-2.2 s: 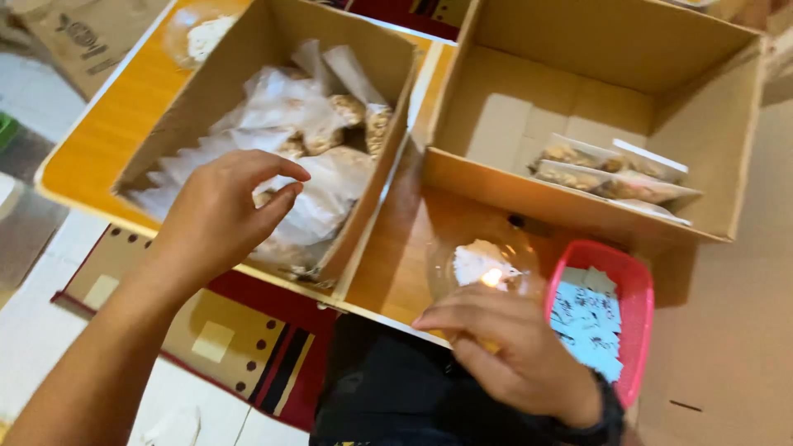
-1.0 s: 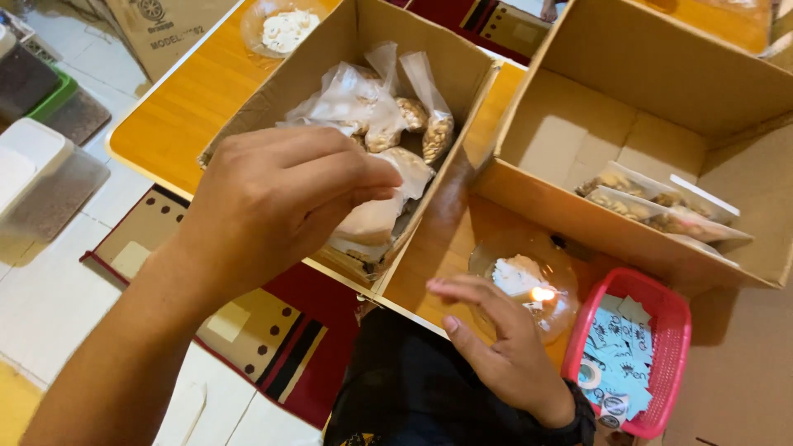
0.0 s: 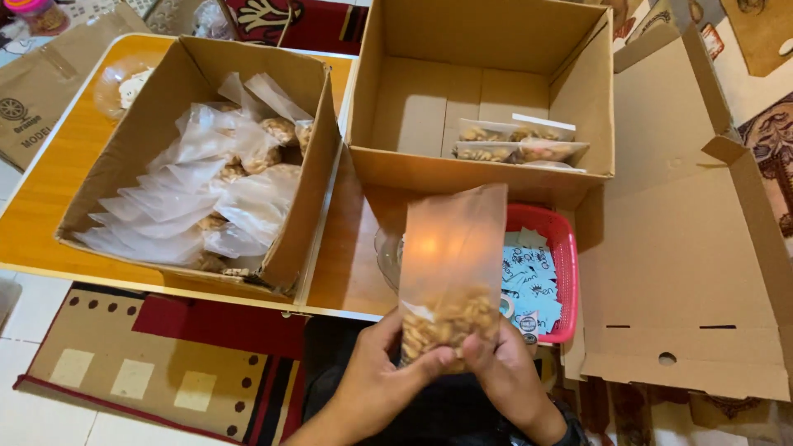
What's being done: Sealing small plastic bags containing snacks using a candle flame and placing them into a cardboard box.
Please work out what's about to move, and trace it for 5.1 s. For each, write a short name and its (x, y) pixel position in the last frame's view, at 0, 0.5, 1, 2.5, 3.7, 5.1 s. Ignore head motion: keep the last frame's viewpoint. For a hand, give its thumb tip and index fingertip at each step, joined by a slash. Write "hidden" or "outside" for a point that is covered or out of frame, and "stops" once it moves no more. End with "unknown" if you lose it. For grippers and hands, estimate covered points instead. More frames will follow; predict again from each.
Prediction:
translucent plastic bag of peanuts: (451, 275) (431, 285) (400, 297) (398, 283) (379, 256) (405, 294)
left hand: (454, 353)/(447, 322) (419, 329)/(425, 318) (359, 273)/(391, 251) (430, 345)/(430, 304) (410, 304)/(406, 303) (390, 308)/(413, 312)
right hand: (467, 343)/(444, 325) (446, 343)/(430, 320) (427, 354)/(416, 330) (418, 343)/(405, 331) (403, 340)/(397, 347) (406, 354)/(394, 330)

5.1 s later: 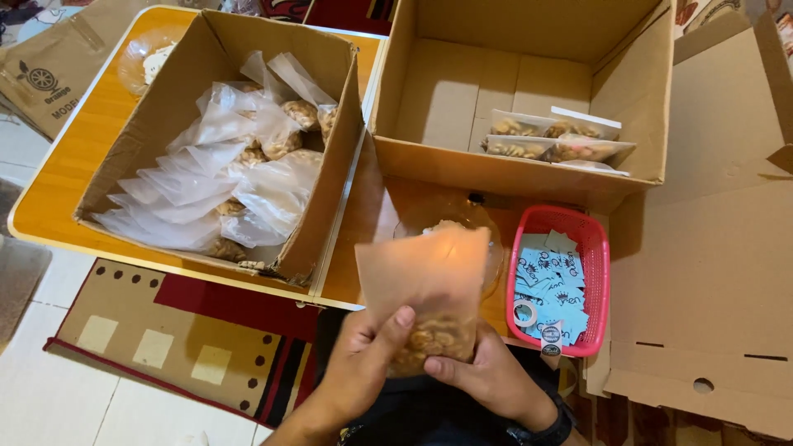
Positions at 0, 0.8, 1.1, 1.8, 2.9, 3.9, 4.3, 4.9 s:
translucent plastic bag of peanuts: (424, 297) (452, 332) (452, 324) (464, 329) (483, 336) (477, 327) (483, 324) (498, 330)
small blue printed paper label: hidden hidden hidden hidden hidden hidden (548, 254) (564, 310)
left hand: (408, 314)/(431, 318) (419, 383)/(450, 285) (452, 386)/(459, 359) (444, 363)/(453, 317) (459, 375)/(467, 333) (473, 380)/(471, 364) (478, 375)/(482, 345) (479, 375)/(480, 347)
right hand: (422, 362)/(410, 334) (437, 369)/(463, 284) (476, 376)/(482, 303) (519, 323)/(535, 295) (509, 389)/(484, 295) (557, 254)/(559, 251) (555, 259)/(554, 256) (590, 320)/(583, 293)

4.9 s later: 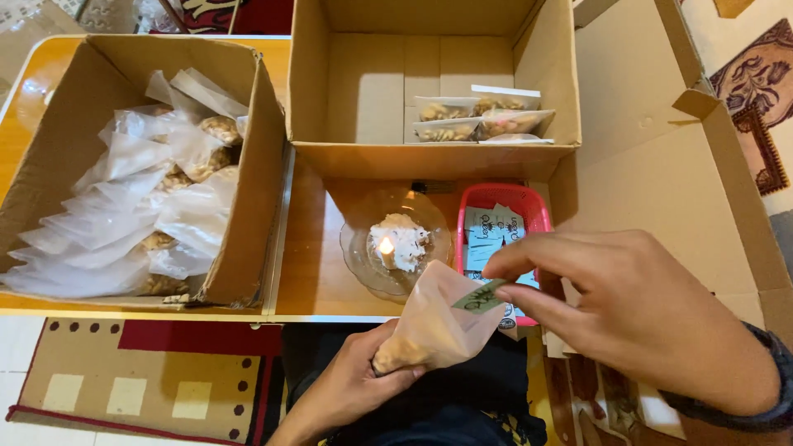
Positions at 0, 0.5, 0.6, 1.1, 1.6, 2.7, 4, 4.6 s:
translucent plastic bag of peanuts: (440, 322) (421, 329) (422, 334) (402, 328) (405, 338) (410, 348) (405, 341) (392, 337)
small blue printed paper label: (480, 297) (413, 347) (410, 360) (402, 350) (409, 361) (392, 405) (389, 360) hidden
left hand: (425, 372)/(426, 342) (417, 378)/(418, 349) (418, 380)/(419, 355) (406, 377)/(409, 360) (412, 377)/(417, 354) (382, 403)/(413, 382) (353, 343)/(360, 329) (342, 342)/(343, 336)
right hand: (504, 303)/(494, 277) (453, 303)/(457, 324) (404, 345)/(424, 334) (435, 378)/(412, 307) (417, 345)/(428, 354) (473, 327)/(467, 333) (450, 326)/(441, 310) (435, 331)/(430, 320)

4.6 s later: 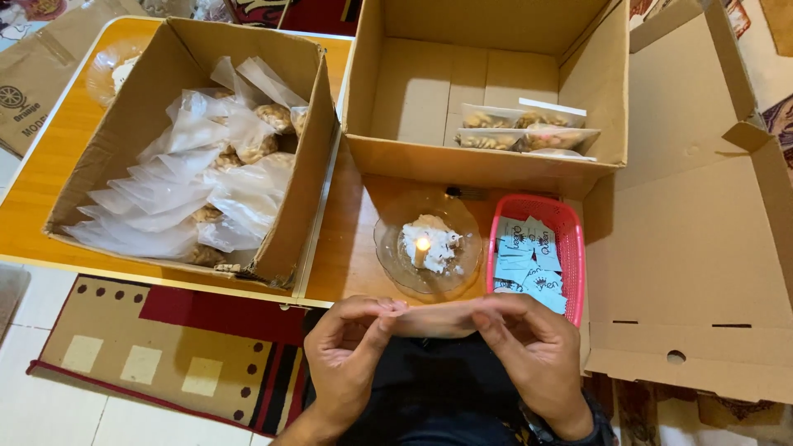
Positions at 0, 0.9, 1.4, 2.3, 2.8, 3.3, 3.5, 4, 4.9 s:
translucent plastic bag of peanuts: (439, 320) (441, 324) (447, 325) (455, 325) (445, 317) (445, 321) (447, 324) (458, 319) (452, 321)
left hand: (393, 317)/(393, 312) (393, 314)/(394, 303) (396, 310)/(399, 304) (413, 322)/(410, 313) (398, 312)/(403, 297) (406, 321)/(408, 293) (404, 314)/(406, 305) (427, 324)/(426, 320) (412, 315)/(414, 311)
right hand: (479, 319)/(473, 309) (490, 311)/(484, 301) (495, 310)/(491, 301) (498, 320)/(500, 316) (489, 314)/(490, 302) (485, 315)/(484, 302) (490, 317)/(489, 308) (488, 346)/(478, 307) (495, 319)/(496, 310)

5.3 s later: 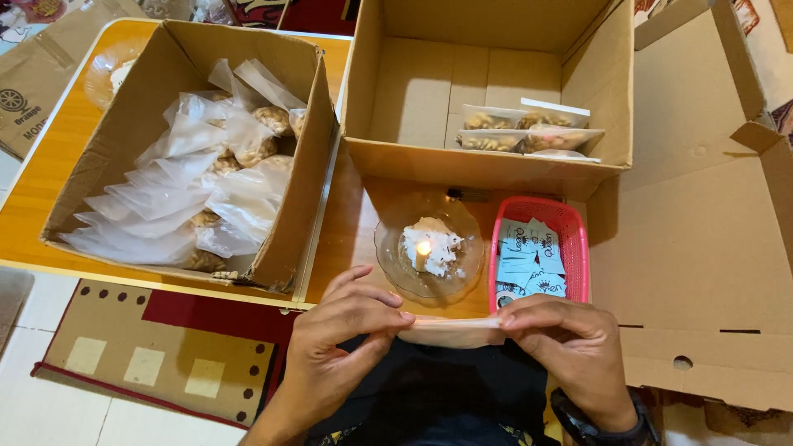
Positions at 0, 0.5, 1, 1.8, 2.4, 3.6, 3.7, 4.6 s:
left hand: (400, 324)/(409, 325) (402, 341)/(408, 347) (396, 322)/(405, 326) (408, 323)/(406, 311) (397, 308)/(402, 304) (400, 324)/(402, 308) (402, 329)/(403, 315) (405, 333)/(407, 323)
right hand: (509, 330)/(504, 327) (509, 338)/(504, 343) (515, 330)/(511, 339) (494, 342)/(495, 327) (499, 320)/(500, 304) (495, 340)/(498, 307) (506, 324)/(502, 314) (502, 337)/(506, 325)

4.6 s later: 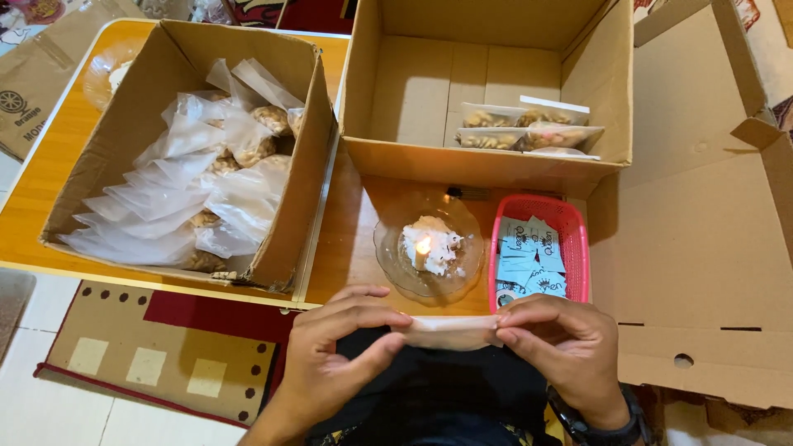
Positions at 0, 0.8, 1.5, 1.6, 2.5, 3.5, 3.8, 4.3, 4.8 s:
translucent plastic bag of peanuts: (452, 332) (456, 336) (451, 339) (450, 337) (416, 337) (454, 331) (446, 327) (443, 324) (426, 333)
left hand: (402, 332)/(404, 322) (404, 326)/(405, 330) (410, 344)/(410, 325) (408, 327)/(407, 324) (426, 351)/(425, 322) (401, 326)/(410, 331) (400, 320)/(411, 312) (416, 322)/(417, 320) (443, 349)/(440, 320)
right hand: (500, 336)/(504, 324) (507, 328)/(507, 320) (501, 351)/(496, 339) (496, 343)/(496, 331) (436, 347)/(430, 334) (504, 330)/(499, 324) (500, 332)/(489, 314) (488, 318)/(483, 310) (443, 339)/(444, 330)

